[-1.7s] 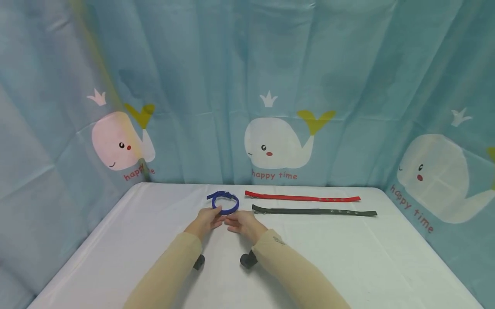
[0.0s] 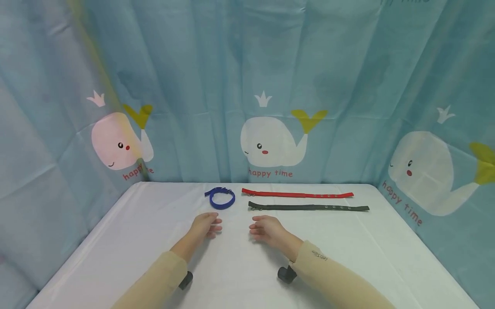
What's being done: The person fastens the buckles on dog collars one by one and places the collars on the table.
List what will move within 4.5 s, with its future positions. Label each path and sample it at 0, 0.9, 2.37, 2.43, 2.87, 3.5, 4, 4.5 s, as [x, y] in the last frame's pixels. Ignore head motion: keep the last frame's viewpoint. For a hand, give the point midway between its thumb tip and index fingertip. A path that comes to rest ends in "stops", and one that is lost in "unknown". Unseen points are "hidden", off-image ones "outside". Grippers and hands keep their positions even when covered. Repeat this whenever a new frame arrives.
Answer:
left hand: [210, 217] [221, 218] [239, 208] [239, 208] [242, 207] [245, 205] stops
right hand: [250, 223] [294, 224] unknown

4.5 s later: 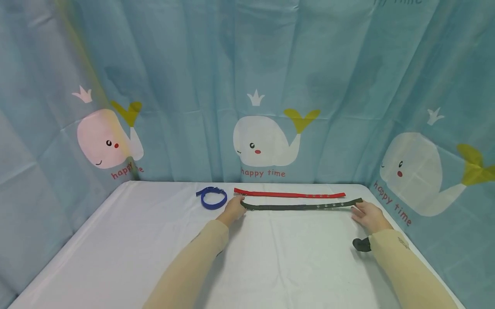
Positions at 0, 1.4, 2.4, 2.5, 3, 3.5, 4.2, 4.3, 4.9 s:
dark green dog collar: [301, 208] [298, 210] [296, 219] [295, 220] [290, 228] [286, 232] [283, 234] [283, 236] [276, 243]
left hand: [239, 206] [244, 199] [235, 201] [235, 201] [230, 202] [231, 205] [230, 210] stops
right hand: [357, 204] [349, 186] [345, 192] [345, 192] [337, 198] [331, 198] [326, 194] [326, 193] [316, 197]

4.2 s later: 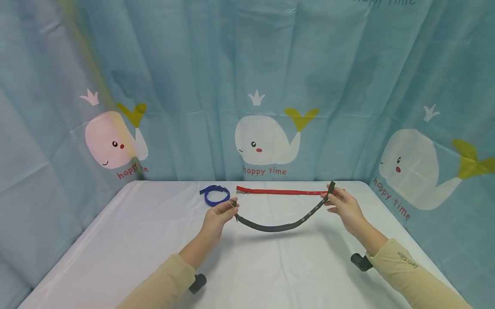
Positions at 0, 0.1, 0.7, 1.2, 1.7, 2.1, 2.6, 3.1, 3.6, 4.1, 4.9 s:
dark green dog collar: [285, 228] [285, 230] [278, 237] [276, 238] [274, 240] [272, 242] [271, 243] [270, 246] [269, 248] [269, 249] [270, 242]
left hand: [233, 206] [233, 207] [230, 208] [231, 210] [232, 210] [236, 212] [238, 212] [242, 214] [246, 214] [251, 216] [258, 217]
right hand: [326, 190] [326, 189] [316, 193] [310, 195] [302, 196] [295, 201] [289, 204] [283, 208] [278, 213] [274, 218] [267, 222]

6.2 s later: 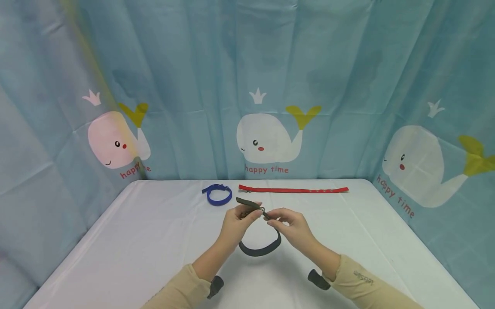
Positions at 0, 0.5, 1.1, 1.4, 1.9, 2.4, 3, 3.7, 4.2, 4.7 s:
dark green dog collar: [260, 233] [258, 230] [261, 239] [260, 238] [260, 238] [262, 235] [257, 231] [256, 228] [255, 230] [249, 234]
left hand: [257, 210] [257, 213] [265, 225] [267, 226] [267, 226] [260, 223] [256, 226] [256, 231] [252, 229] [248, 225]
right hand: [262, 221] [267, 209] [253, 218] [254, 212] [256, 211] [267, 203] [271, 220] [266, 230] [264, 229] [263, 226]

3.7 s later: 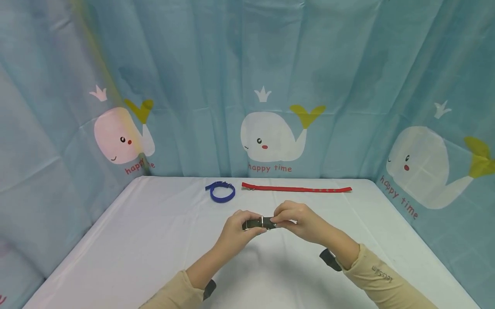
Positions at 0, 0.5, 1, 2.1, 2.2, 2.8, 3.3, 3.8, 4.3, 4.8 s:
dark green dog collar: [260, 225] [258, 227] [253, 231] [250, 230] [252, 231] [257, 237] [257, 237] stops
left hand: [259, 228] [256, 227] [252, 223] [255, 219] [256, 220] [262, 230] [264, 230] [267, 234] [260, 229] [260, 229]
right hand: [270, 228] [268, 227] [266, 223] [267, 216] [266, 214] [254, 222] [256, 221] [257, 212] [266, 203] [262, 207]

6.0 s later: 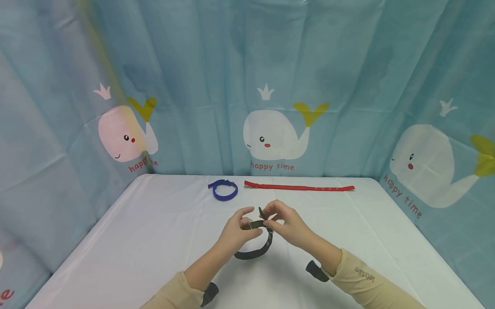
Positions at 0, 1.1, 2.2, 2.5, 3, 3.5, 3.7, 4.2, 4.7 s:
dark green dog collar: [254, 239] [256, 235] [251, 232] [252, 232] [251, 233] [250, 236] [247, 234] [239, 229] [232, 227]
left hand: [253, 222] [255, 225] [250, 223] [249, 223] [249, 223] [249, 224] [245, 221] [229, 213] [214, 213]
right hand: [258, 220] [267, 223] [263, 220] [262, 219] [259, 222] [256, 225] [255, 220] [248, 238] [241, 238]

